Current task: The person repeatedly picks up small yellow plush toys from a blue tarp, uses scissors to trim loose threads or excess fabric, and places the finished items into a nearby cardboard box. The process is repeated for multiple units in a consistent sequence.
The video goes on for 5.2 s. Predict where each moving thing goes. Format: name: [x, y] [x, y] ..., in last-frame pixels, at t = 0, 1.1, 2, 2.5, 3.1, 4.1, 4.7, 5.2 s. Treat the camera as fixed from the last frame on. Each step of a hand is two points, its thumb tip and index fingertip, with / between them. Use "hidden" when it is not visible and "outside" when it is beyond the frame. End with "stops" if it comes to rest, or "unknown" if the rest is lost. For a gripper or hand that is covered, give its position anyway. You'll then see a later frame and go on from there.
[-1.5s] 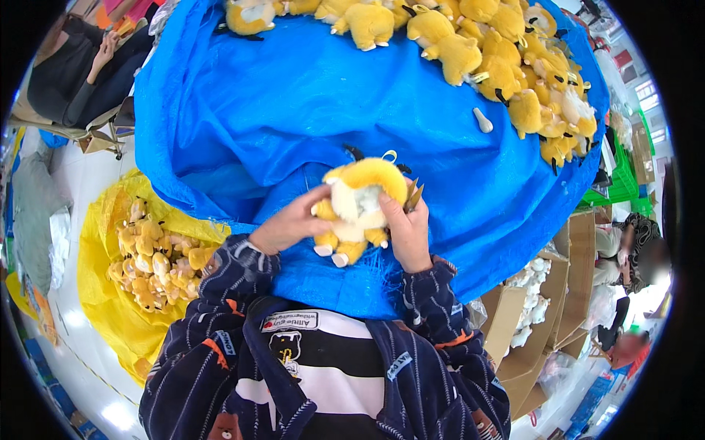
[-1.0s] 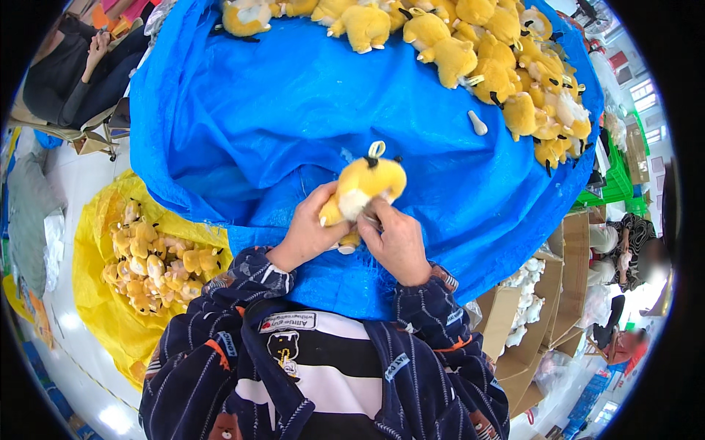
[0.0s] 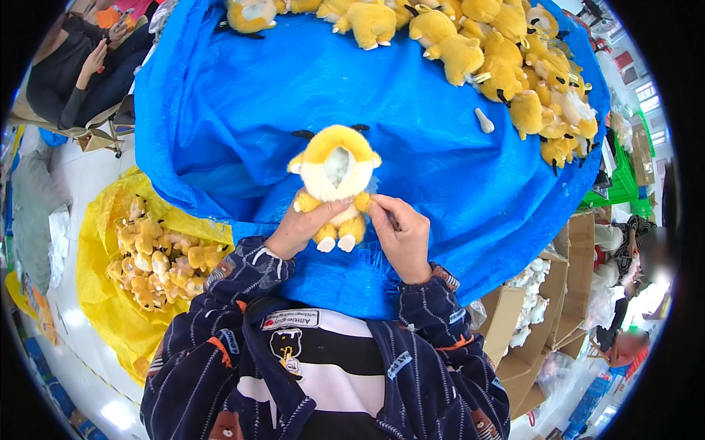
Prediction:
yellow plush toy: [335, 185] [334, 172] [345, 158] [338, 179] [345, 189] hidden hidden hidden
yellow plush toy: [448, 45] [448, 45] [448, 45] [448, 45] [448, 45] [424, 71] [346, 200] [345, 216]
small thread scissors: [392, 220] [346, 252] [383, 238] [400, 238] [393, 231] hidden hidden hidden
left hand: [347, 202]/[352, 182] [347, 186]/[345, 165] [320, 174]/[318, 157] [308, 163]/[325, 148] [310, 180]/[329, 160] [316, 168]/[332, 153] [340, 199]/[344, 174] [343, 206]/[347, 180]
right hand: [374, 207]/[374, 197] [339, 241]/[342, 221] [359, 232]/[359, 219] [366, 236]/[385, 205] [361, 228]/[383, 186] [439, 114]/[433, 126] [365, 212]/[383, 183] [360, 213]/[367, 194]

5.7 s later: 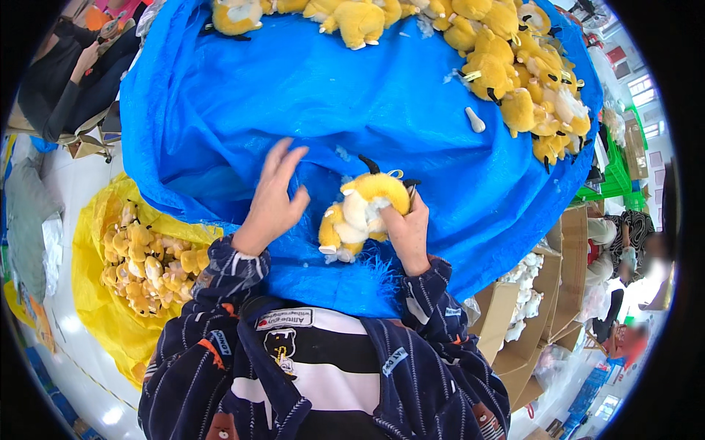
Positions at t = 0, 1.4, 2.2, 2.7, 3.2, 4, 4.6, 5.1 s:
yellow plush toy: [362, 213] [339, 213] [329, 173] [320, 169] [326, 181] [338, 196] [349, 184] [333, 208]
small thread scissors: [411, 198] [350, 232] [349, 245] [367, 241] [372, 227] [380, 204] [362, 232] [369, 233]
left hand: [306, 184]/[307, 150] [346, 229]/[348, 196] [330, 180]/[327, 154] [330, 183]/[334, 161] [335, 199]/[334, 172] [339, 216]/[334, 186] [344, 206]/[337, 179] [310, 176]/[328, 164]
right hand: [384, 206]/[385, 189] [344, 241]/[345, 206] [341, 240]/[343, 217] [365, 232]/[360, 204] [352, 218]/[369, 229] [379, 206]/[385, 195] [348, 223]/[359, 216] [348, 235]/[363, 212]

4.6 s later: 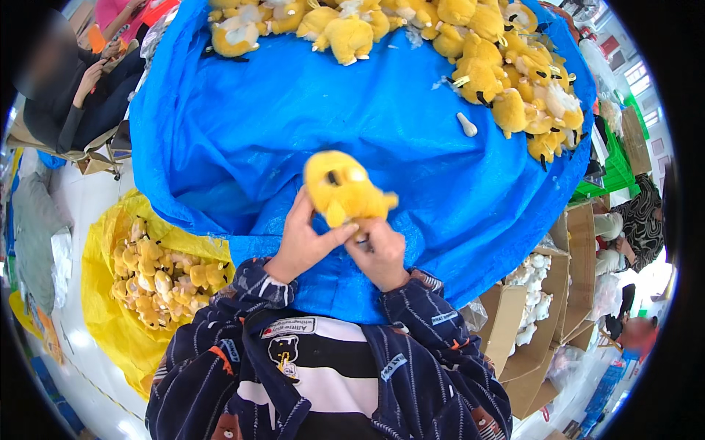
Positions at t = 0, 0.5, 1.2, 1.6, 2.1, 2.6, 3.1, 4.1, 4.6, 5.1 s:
yellow plush toy: [345, 192] [333, 216] [339, 219] [345, 218] [309, 210] hidden hidden hidden hidden hidden
yellow plush toy: [479, 71] [479, 71] [479, 71] [479, 71] [479, 71] [484, 72] [356, 205] [348, 226] [339, 212] [352, 210]
small thread scissors: [362, 240] [369, 241] [386, 211] [406, 202] [425, 188] [426, 194] [427, 201] [395, 202] [366, 220] [399, 201]
left hand: [344, 215]/[336, 190] [310, 188]/[327, 176] [320, 198]/[329, 186] [319, 201]/[326, 181] [291, 232]/[292, 195] [208, 210]/[240, 170] [347, 228]/[342, 190] [333, 225]/[334, 210] [337, 218]/[336, 192] [339, 240]/[344, 189]
right hand: [349, 232]/[358, 225] [349, 243]/[363, 221] [362, 207]/[365, 209] [388, 193]/[379, 206] [410, 178]/[399, 183] [484, 97]/[487, 106] [412, 203]/[401, 211] [377, 209]/[373, 208] [347, 220]/[354, 192] [370, 207]/[368, 193]

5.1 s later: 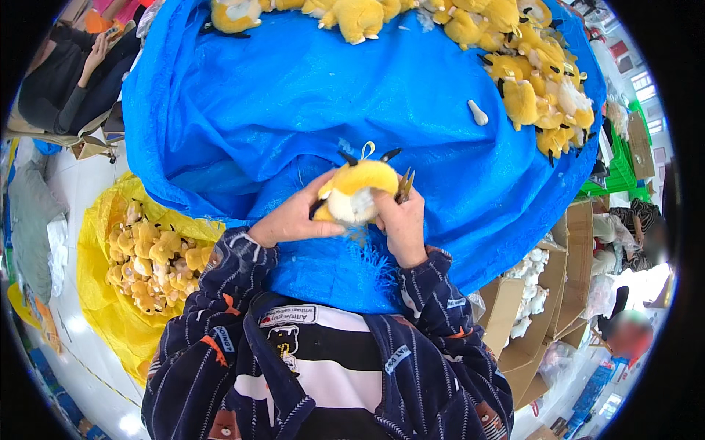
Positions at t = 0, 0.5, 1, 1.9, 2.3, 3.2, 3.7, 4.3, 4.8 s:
yellow plush toy: [356, 195] [354, 191] [348, 186] [357, 179] [369, 175] [368, 183] [348, 167] [334, 155] [334, 156]
small thread scissors: [404, 187] [349, 225] [344, 218] [410, 167] [398, 176] [372, 192] [404, 195] [371, 230] [391, 207]
left hand: [341, 226]/[347, 172] [347, 217]/[349, 179] [346, 206]/[343, 170] [333, 198]/[340, 149] [364, 197]/[359, 157] [353, 202]/[352, 172] [352, 193]/[339, 150] [339, 179]/[320, 139] [342, 184]/[321, 149]
right hand: [374, 192]/[372, 178] [355, 228]/[351, 203] [346, 221]/[344, 200] [378, 172]/[375, 162] [372, 171]/[385, 154] [357, 205]/[362, 195] [381, 182]/[381, 169] [356, 214]/[363, 201] [364, 198]/[371, 194]

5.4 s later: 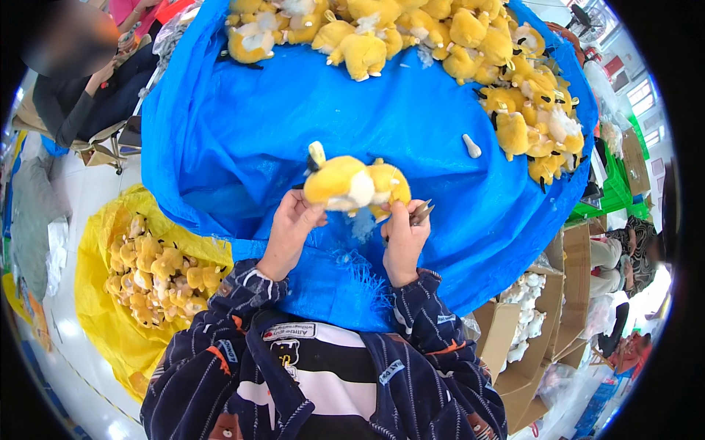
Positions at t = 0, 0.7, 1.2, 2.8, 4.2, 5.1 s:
yellow plush toy: [356, 186] [314, 187] [329, 203] [107, 252] hidden hidden
yellow plush toy: [361, 55] [361, 55] [361, 55] [361, 55] [337, 226] [350, 229]
small thread scissors: [420, 213] hidden hidden [397, 135] hidden [393, 212]
left hand: [321, 211]/[314, 195] [310, 208]/[322, 188] [322, 224]/[332, 202] [129, 221]/[113, 211] [329, 230]/[326, 195] [339, 246]/[338, 207]
right hand: [398, 204]/[404, 211] [376, 235]/[368, 217] [377, 235]/[364, 228] [371, 134]/[376, 125] [351, 225]/[355, 203] [363, 215]/[362, 204]

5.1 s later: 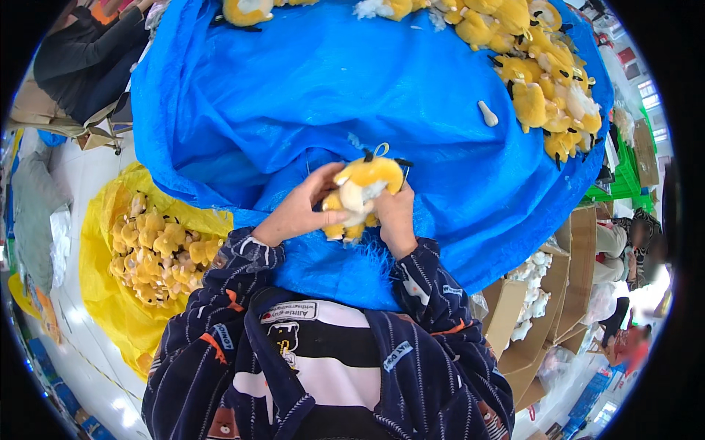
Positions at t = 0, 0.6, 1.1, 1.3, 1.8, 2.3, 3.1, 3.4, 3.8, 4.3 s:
small thread scissors: [404, 178] [366, 221] [363, 212] [412, 220] [368, 214] [403, 220] [364, 209] [375, 209] stops
left hand: [347, 214]/[346, 172] [350, 221]/[351, 179] [356, 221]/[360, 190] [349, 206]/[349, 176] [352, 223]/[354, 181] [350, 215]/[349, 171] [353, 217]/[350, 173] stops
right hand: [372, 181]/[371, 169] [360, 227]/[363, 205] [347, 230]/[346, 214] [387, 215]/[388, 197] [359, 220]/[362, 213] [383, 218]/[390, 197] [363, 222]/[368, 199] [368, 215]/[373, 194] [373, 224]/[377, 203] [369, 216]/[374, 196]

